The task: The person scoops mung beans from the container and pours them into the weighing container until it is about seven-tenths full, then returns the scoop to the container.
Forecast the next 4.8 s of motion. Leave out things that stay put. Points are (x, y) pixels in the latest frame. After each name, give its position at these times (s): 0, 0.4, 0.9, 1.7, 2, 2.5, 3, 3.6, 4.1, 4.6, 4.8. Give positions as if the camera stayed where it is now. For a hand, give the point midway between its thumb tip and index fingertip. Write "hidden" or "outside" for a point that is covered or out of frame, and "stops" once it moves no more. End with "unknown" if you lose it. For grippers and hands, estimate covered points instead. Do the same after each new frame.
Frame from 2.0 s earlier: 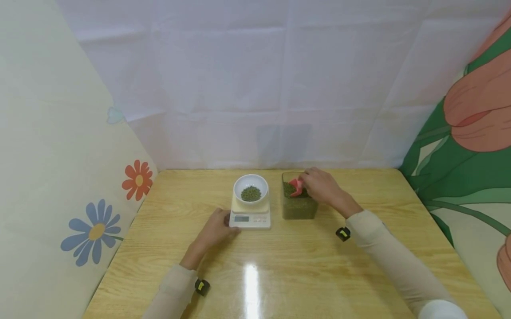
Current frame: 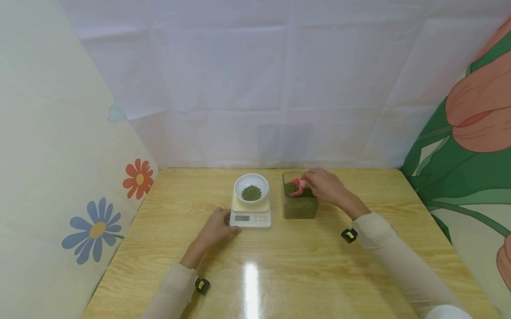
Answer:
pink plastic scoop: (297, 186) (298, 185) (299, 186) (300, 185) (301, 185) (302, 184) (303, 182) (304, 181) stops
right hand: (305, 185) (306, 185) (308, 184) (311, 183) (313, 182) (314, 182) (315, 182) (318, 180) stops

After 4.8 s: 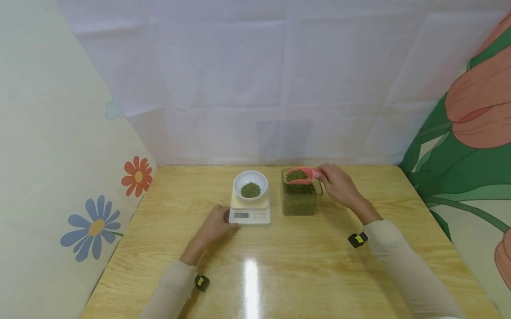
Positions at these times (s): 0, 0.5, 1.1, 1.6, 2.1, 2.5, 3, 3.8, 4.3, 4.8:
pink plastic scoop: (305, 175) (304, 174) (303, 172) (298, 172) (293, 170) (287, 170) (282, 171) (276, 173) (272, 175) (271, 177)
right hand: (319, 174) (319, 173) (316, 173) (312, 173) (306, 171) (301, 171) (295, 172) (289, 172) (286, 173) (283, 175)

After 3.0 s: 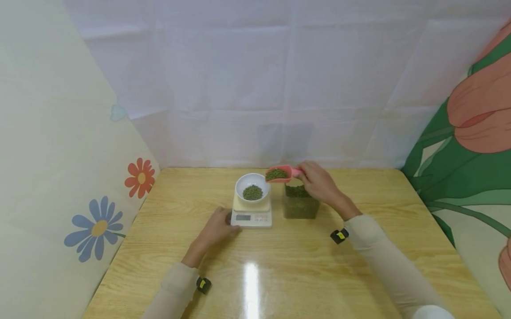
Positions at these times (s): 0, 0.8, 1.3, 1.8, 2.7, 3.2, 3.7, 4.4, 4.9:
pink plastic scoop: (284, 174) (278, 175) (274, 177) (273, 179) stops
right hand: (297, 175) (291, 175) (287, 176) (284, 178) stops

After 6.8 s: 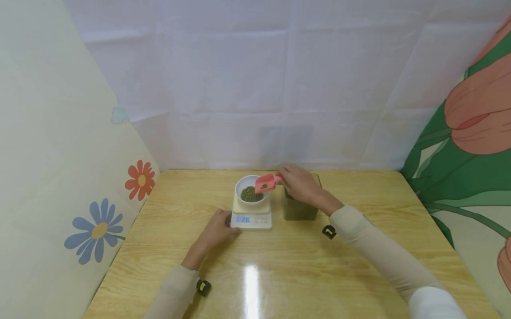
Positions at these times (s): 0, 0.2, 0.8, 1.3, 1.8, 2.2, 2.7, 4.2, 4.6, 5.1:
pink plastic scoop: (269, 183) (270, 182) (271, 182) (273, 182) (279, 180) (284, 179) (291, 178) (314, 182) stops
right hand: (279, 181) (278, 180) (281, 181) (284, 182) (292, 180) (298, 179) (305, 179) (327, 183) stops

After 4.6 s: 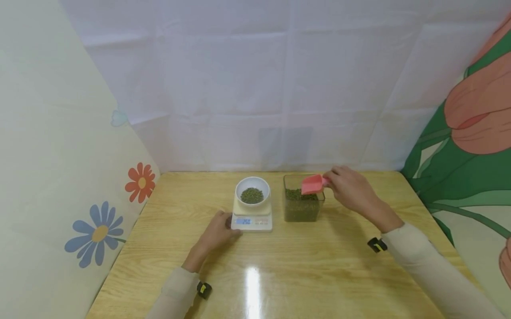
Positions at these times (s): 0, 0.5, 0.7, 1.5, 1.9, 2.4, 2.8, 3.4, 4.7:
pink plastic scoop: (315, 183) (313, 185) (313, 185) (313, 186) (312, 190) (310, 192) (308, 192) stops
right hand: (328, 183) (325, 183) (326, 183) (328, 181) (325, 187) (319, 193) (319, 192) (316, 193) (314, 199)

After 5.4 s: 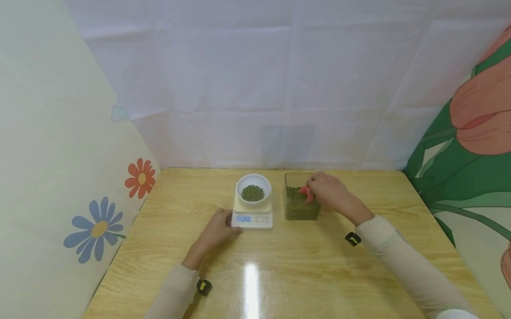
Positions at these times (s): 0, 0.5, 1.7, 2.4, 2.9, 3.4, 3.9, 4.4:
right hand: (317, 197) (317, 195) (315, 188) (311, 189) stops

